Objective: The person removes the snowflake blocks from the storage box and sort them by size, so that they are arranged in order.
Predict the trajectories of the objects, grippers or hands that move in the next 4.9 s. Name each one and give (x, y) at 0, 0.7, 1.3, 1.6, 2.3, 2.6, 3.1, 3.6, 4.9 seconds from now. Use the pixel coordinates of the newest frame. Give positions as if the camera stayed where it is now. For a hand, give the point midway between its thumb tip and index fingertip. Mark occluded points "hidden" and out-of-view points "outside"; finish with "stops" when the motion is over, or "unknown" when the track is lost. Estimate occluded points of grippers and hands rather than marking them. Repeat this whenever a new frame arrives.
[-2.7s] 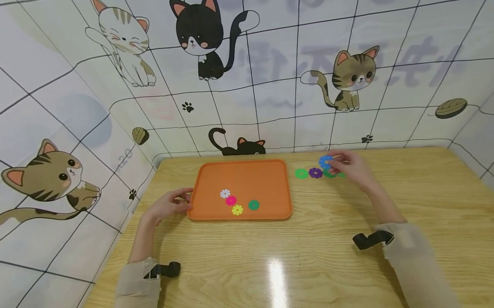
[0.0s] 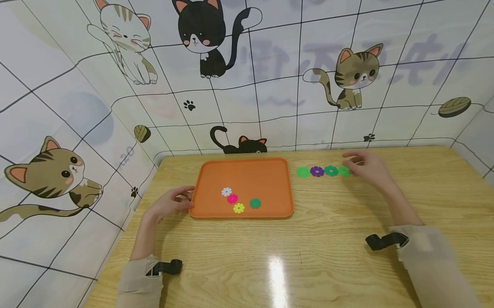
dark green snowflake block: (255, 204) (255, 204) (255, 204) (255, 204) (255, 203) (255, 204) (262, 197) (281, 184) (361, 161)
right hand: (346, 159) (307, 170) (275, 188) (261, 196) (259, 205) (259, 205) (264, 198) (283, 183) (369, 162)

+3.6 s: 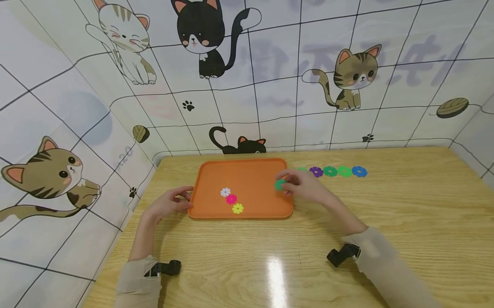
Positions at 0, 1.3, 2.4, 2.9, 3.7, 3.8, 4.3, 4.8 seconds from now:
dark green snowflake block: (280, 185) (360, 162) (374, 170) stops
right hand: (282, 184) (368, 162) (382, 170) (382, 168) (355, 160) (348, 161) (308, 173) (268, 191)

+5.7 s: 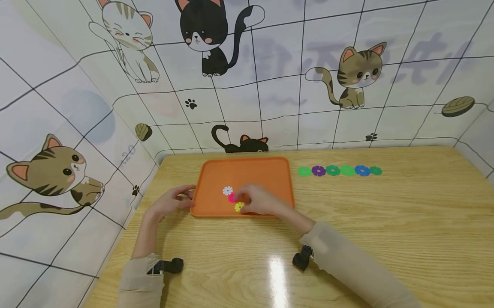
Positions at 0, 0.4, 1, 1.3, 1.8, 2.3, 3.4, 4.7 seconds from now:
yellow snowflake block: (240, 207) (241, 207) (242, 207) (242, 207) (246, 206) (250, 206) (268, 189) (382, 164)
right hand: (240, 208) (243, 210) (244, 211) (244, 210) (247, 210) (252, 207) (271, 188) (388, 161)

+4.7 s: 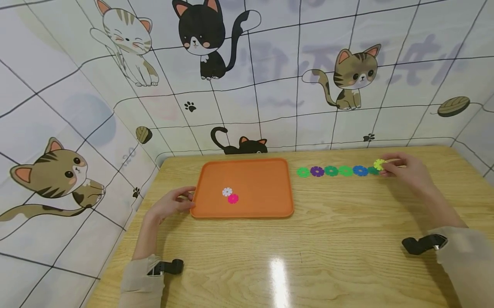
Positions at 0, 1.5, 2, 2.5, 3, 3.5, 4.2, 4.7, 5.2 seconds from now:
yellow snowflake block: (379, 164) (386, 172) stops
right hand: (385, 161) (395, 166) (382, 161) (351, 160) (312, 166) (271, 178) (236, 196) (235, 200) (235, 203)

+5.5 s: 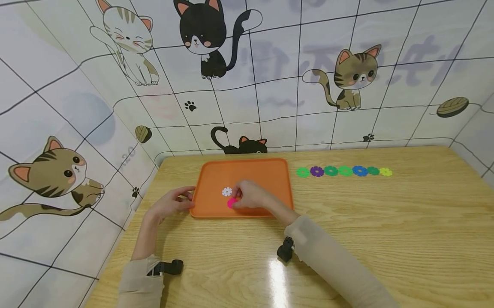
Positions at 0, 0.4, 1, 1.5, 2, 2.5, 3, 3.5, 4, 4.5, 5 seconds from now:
pink snowflake block: (232, 203) (233, 202) (243, 193) (271, 177) (306, 167) (348, 163) (391, 165) (400, 170) stops
right hand: (236, 204) (237, 202) (243, 196) (271, 177) (310, 166) (353, 162) (396, 162) (409, 168) (406, 170) (404, 165) (372, 159)

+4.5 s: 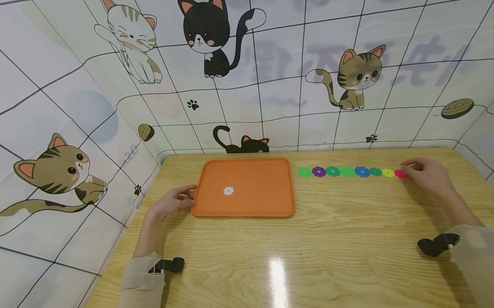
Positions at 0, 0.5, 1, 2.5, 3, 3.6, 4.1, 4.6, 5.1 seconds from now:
white snowflake block: (228, 191) (228, 191) (228, 191) (228, 191) (228, 190) (229, 193) (229, 193) (233, 190) (250, 181)
right hand: (407, 166) (374, 160) (333, 161) (237, 190) (231, 189) (230, 192) (232, 194) (235, 189) (253, 179)

